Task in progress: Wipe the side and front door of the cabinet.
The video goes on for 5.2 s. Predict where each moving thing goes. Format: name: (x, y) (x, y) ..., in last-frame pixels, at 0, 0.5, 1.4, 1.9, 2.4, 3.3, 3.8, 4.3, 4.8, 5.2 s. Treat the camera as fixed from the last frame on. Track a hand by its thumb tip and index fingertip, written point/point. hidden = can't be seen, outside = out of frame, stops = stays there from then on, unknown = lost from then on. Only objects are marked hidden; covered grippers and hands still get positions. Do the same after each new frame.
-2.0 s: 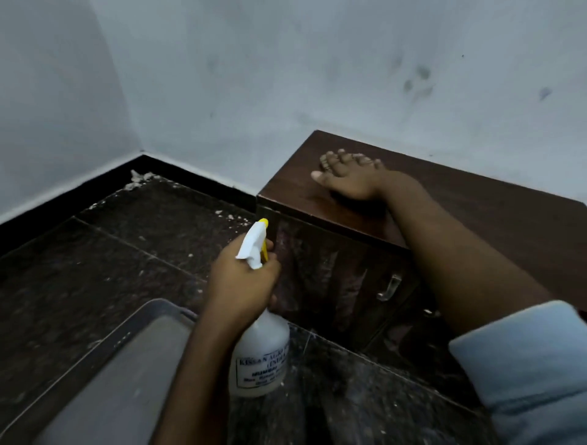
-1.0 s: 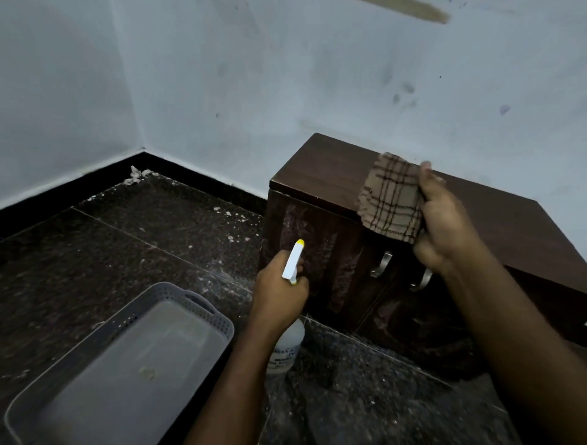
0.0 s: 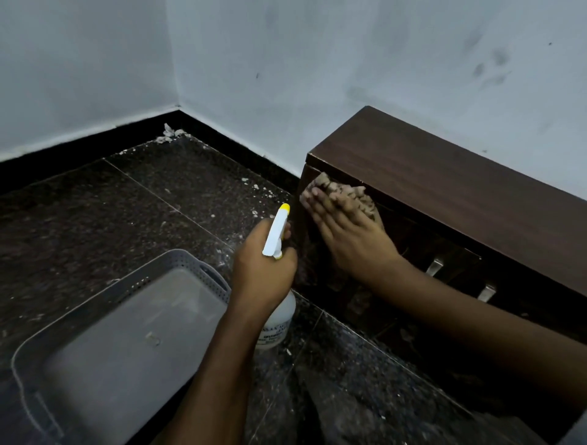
white spray bottle with yellow nozzle: (280, 310) (278, 320) (304, 339) (325, 368) (317, 370) (269, 345) (269, 345) (267, 344) (270, 342) (271, 355)
beige checked cloth: (347, 197) (320, 196) (359, 214) (410, 222) (399, 227) (337, 195) (314, 220) (294, 226) (325, 252) (283, 268)
left hand: (284, 252)/(289, 244) (287, 259)/(295, 244) (317, 273)/(326, 270) (345, 297)/(355, 290) (334, 302)/(338, 295) (281, 291)/(282, 284) (285, 293)/(281, 281) (278, 292)/(276, 287) (271, 289)/(272, 277) (277, 300)/(277, 292)
right hand: (327, 237)/(310, 204) (312, 238)/(291, 208) (355, 256)/(333, 224) (392, 257)/(386, 212) (395, 267)/(379, 225) (332, 224)/(317, 184) (311, 253)/(292, 223) (292, 263)/(278, 232) (327, 285)/(310, 256) (290, 289)/(273, 272)

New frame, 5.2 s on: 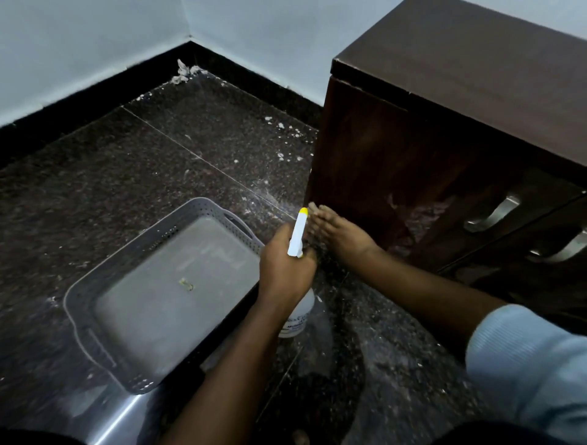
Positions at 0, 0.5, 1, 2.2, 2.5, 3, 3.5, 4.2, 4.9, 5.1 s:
white spray bottle with yellow nozzle: (301, 305) (323, 318) (319, 328) (335, 335) (332, 322) (344, 337) (372, 348) (401, 351) (387, 338) (389, 343)
beige checked cloth: (316, 215) (382, 174) (429, 237) (428, 215) (427, 188) (507, 231) outside (521, 233) (529, 204) (534, 210)
left hand: (307, 249)/(307, 240) (329, 264)/(330, 255) (335, 276)/(346, 261) (357, 278)/(371, 264) (351, 263)/(368, 244) (362, 276)/(387, 259) (400, 289)/(426, 276) (428, 291)/(460, 286) (409, 277)/(430, 272) (413, 285)/(432, 272)
right hand: (324, 238)/(304, 219) (377, 213)/(358, 171) (412, 267)/(411, 221) (412, 246)/(438, 200) (406, 213)/(438, 161) (514, 254)/(571, 208) (517, 258)/outside (480, 256)/(528, 225) (484, 225)/(530, 172) (482, 234)/(518, 185)

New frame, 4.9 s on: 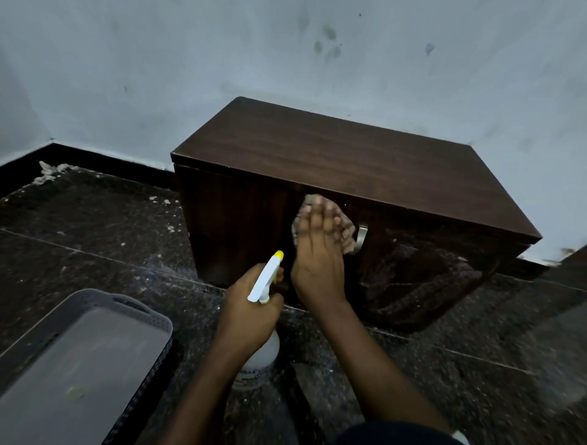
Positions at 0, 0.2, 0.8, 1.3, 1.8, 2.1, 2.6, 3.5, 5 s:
white spray bottle with yellow nozzle: (264, 351) (267, 355) (254, 358) (242, 355) (217, 352) (225, 351) (228, 363) (249, 370) (275, 371)
beige checked cloth: (323, 223) (327, 226) (317, 259) (311, 291) (286, 290) (260, 274) (289, 296) (313, 288) (331, 319)
left hand: (271, 297)/(279, 287) (274, 302)/(281, 286) (267, 301)/(278, 279) (252, 300)/(262, 277) (224, 301)/(233, 284) (233, 298)/(239, 288) (235, 305)/(243, 287) (262, 315)/(271, 297) (296, 313)/(308, 290)
right hand: (307, 244)/(314, 204) (309, 250)/(311, 213) (308, 281)/(323, 249) (305, 315)/(296, 286) (287, 312)/(275, 292) (259, 302)/(249, 281) (290, 320)/(277, 299) (318, 309)/(309, 281) (354, 312)/(340, 298)

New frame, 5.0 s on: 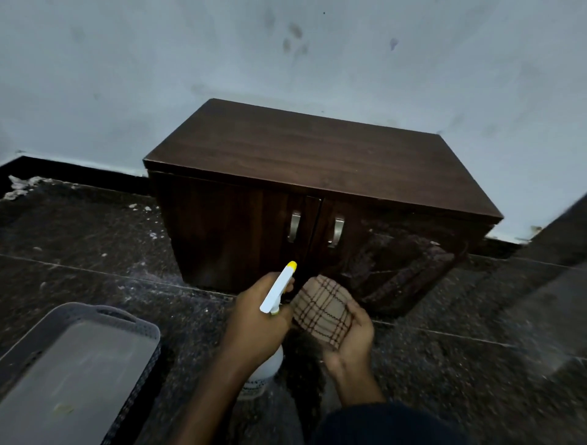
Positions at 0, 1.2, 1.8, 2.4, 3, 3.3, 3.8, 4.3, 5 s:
white spray bottle with yellow nozzle: (268, 363) (314, 340) (321, 345) (312, 337) (313, 336) (328, 337) (348, 337) (341, 338) (341, 344)
beige checked cloth: (323, 310) (373, 267) (417, 256) (359, 223) (423, 240) (430, 247) (421, 269) (423, 283) (444, 263)
left hand: (286, 306)/(297, 283) (339, 296)/(352, 281) (336, 299)/(353, 277) (321, 286)/(334, 263) (329, 284)/(346, 264) (345, 283)/(364, 264) (370, 285)/(387, 266) (360, 289)/(375, 270) (358, 293)/(373, 273)
right hand: (345, 303)/(331, 290) (342, 289)/(360, 261) (374, 256)/(420, 241) (334, 250)/(333, 215) (398, 249)/(418, 226) (397, 251)/(423, 231) (396, 269)/(434, 261) (398, 278)/(436, 276) (425, 257)/(461, 252)

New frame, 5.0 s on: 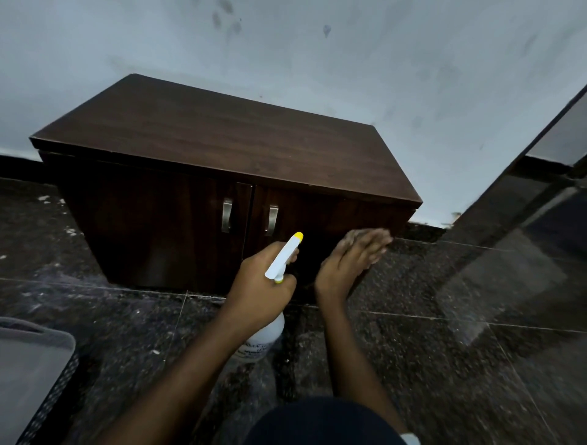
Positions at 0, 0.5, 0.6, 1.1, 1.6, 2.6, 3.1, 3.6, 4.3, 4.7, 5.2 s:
white spray bottle with yellow nozzle: (266, 330) (262, 339) (262, 337) (253, 343) (244, 362) (228, 355) (227, 358) (220, 364) (227, 355) (235, 363) (227, 351)
beige checked cloth: (365, 242) (328, 292) (332, 296) (331, 295) (331, 266) (285, 260) (290, 264) (318, 293) (317, 288) (299, 293) (276, 300)
left hand: (283, 278)/(297, 257) (277, 285)/(291, 267) (277, 285)/(290, 265) (270, 292)/(282, 273) (259, 310)/(268, 299) (240, 308)/(248, 291) (241, 307)/(245, 295) (235, 311)/(240, 294) (242, 304)/(249, 287) (249, 312)/(260, 292) (240, 304)/(250, 282)
right hand: (348, 238)/(379, 231) (326, 285)/(349, 287) (334, 288)/(350, 289) (334, 284)/(347, 287) (309, 276)/(345, 256) (277, 289)/(262, 260) (278, 292)/(267, 260) (312, 320)/(300, 296) (304, 282)/(330, 284) unknown

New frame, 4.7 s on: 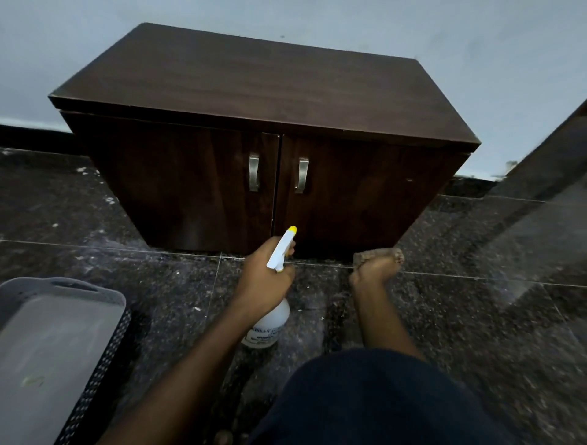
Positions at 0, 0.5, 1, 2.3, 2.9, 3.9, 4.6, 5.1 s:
white spray bottle with yellow nozzle: (273, 317) (265, 306) (269, 309) (221, 280) (223, 283) (250, 284) (258, 291) (260, 295)
beige checked cloth: (334, 252) (311, 258) (325, 269) (248, 173) (257, 157) (317, 170) (322, 176) (327, 209)
left hand: (285, 269)/(295, 249) (275, 261)/(284, 239) (275, 261)/(279, 227) (213, 233)/(214, 206) (215, 233)/(217, 204) (247, 235)/(253, 204) (257, 240)/(262, 208) (262, 244)/(269, 218)

